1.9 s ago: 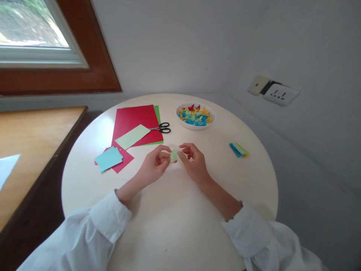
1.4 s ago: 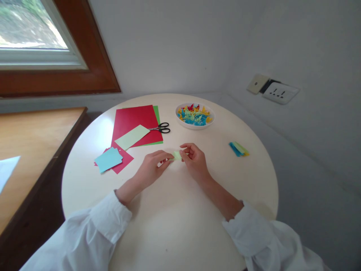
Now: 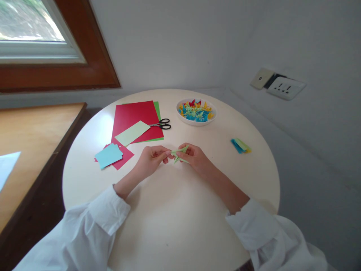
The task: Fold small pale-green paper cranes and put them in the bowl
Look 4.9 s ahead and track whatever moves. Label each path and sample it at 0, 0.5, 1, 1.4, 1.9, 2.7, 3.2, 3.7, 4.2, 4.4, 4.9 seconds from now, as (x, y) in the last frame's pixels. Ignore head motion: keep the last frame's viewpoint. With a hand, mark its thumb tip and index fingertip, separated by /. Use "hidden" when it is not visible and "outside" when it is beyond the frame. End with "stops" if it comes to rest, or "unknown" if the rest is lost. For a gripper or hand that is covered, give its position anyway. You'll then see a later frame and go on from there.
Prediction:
left hand: (172, 153)/(172, 160) (173, 155)/(173, 158) (173, 154)/(172, 158) (172, 155)/(172, 159) (174, 155)/(172, 157) (172, 152)/(171, 152) (174, 155)/(171, 153) (173, 152)/(169, 151) stops

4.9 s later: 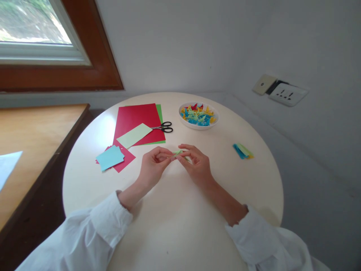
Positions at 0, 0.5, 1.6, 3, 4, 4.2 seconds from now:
pale-green paper crane: (178, 154) (176, 154) (176, 151) (168, 160) stops
left hand: (178, 157)/(171, 155) (177, 157)/(171, 155) (171, 153)/(168, 152) (173, 159)/(174, 160) (177, 158)/(175, 159) (178, 158)/(175, 158)
right hand: (179, 156)/(178, 158) (177, 156)/(175, 157) (176, 155)/(178, 149) (180, 159)/(179, 160) (180, 160)/(181, 162) (180, 160)/(182, 162)

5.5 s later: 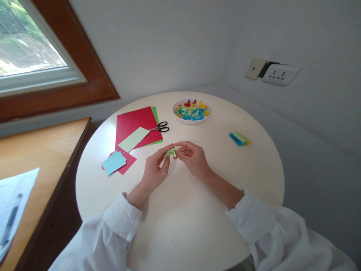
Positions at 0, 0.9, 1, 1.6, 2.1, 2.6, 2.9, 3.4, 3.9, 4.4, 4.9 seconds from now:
pale-green paper crane: (170, 153) (170, 154) (170, 154) (169, 152) (165, 142) (167, 145) stops
left hand: (169, 157)/(173, 146) (169, 158)/(170, 149) (170, 158)/(169, 149) (170, 155)/(168, 151) (167, 141)/(165, 143) (169, 146)/(165, 151) (169, 147)/(169, 148) (165, 146)/(166, 144) (162, 147)/(166, 147) (164, 146)/(166, 147) (167, 143)/(164, 144)
right hand: (173, 152)/(173, 146) (173, 154)/(173, 148) (173, 154)/(173, 147) (179, 145)/(178, 141) (176, 136)/(176, 136) (168, 146)/(167, 139) (168, 144)/(170, 143) stops

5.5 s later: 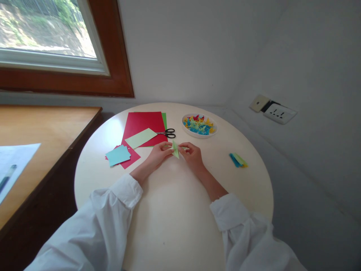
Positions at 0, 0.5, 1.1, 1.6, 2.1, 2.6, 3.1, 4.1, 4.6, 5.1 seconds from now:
pale-green paper crane: (175, 150) (174, 148) (175, 149) (174, 148) (174, 148) (175, 147) (176, 146) (176, 144) stops
left hand: (177, 149)/(175, 146) (175, 149)/(174, 145) (174, 145)/(172, 145) (172, 144)/(172, 143) (171, 143)/(173, 143) (170, 143)/(170, 143) (170, 144)/(170, 142) (168, 143)/(167, 143) (169, 140)/(167, 147) (168, 142)/(166, 151)
right hand: (178, 147)/(178, 147) (176, 149)/(177, 145) (178, 151)/(177, 143) (177, 150)/(177, 143) (179, 149)/(179, 141) (181, 148)/(180, 141) (183, 146)/(183, 140) (184, 145)/(183, 142) (183, 145)/(182, 144) (183, 145)/(182, 146)

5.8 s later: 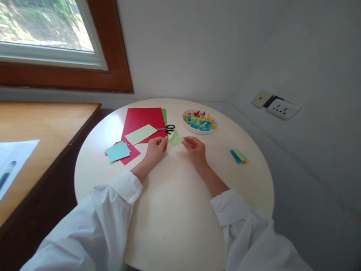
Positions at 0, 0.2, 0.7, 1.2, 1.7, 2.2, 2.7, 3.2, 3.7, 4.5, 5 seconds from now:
pale-green paper crane: (175, 139) (174, 140) (173, 141) (174, 142) (176, 142) (174, 144) (176, 145) (177, 147) stops
left hand: (168, 137)/(165, 150) (168, 137)/(164, 149) (168, 137)/(163, 147) (164, 136)/(162, 143) (172, 143)/(173, 137) (172, 142)/(171, 143) (175, 144)/(173, 144) (176, 146)/(173, 146) (176, 146)/(174, 146) (178, 148)/(175, 146) (179, 149)/(176, 147)
right hand: (182, 141)/(183, 139) (180, 143)/(181, 137) (179, 145)/(179, 141) (182, 142)/(180, 141) (182, 142)/(182, 140) (178, 146)/(178, 141) (177, 148)/(176, 140) (177, 150)/(180, 138) (177, 149)/(180, 148) stops

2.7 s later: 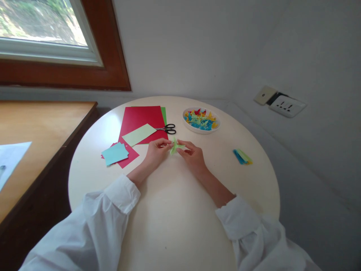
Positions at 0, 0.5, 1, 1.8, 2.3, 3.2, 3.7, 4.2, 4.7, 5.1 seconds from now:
right hand: (177, 149)/(176, 140) (177, 150)/(180, 138) (177, 150)/(180, 149) (176, 151)/(181, 149) (176, 152)/(181, 148) (174, 154)/(176, 151) (177, 149)/(179, 148) (177, 149)/(180, 149) (176, 151)/(181, 147) (173, 153)/(178, 149)

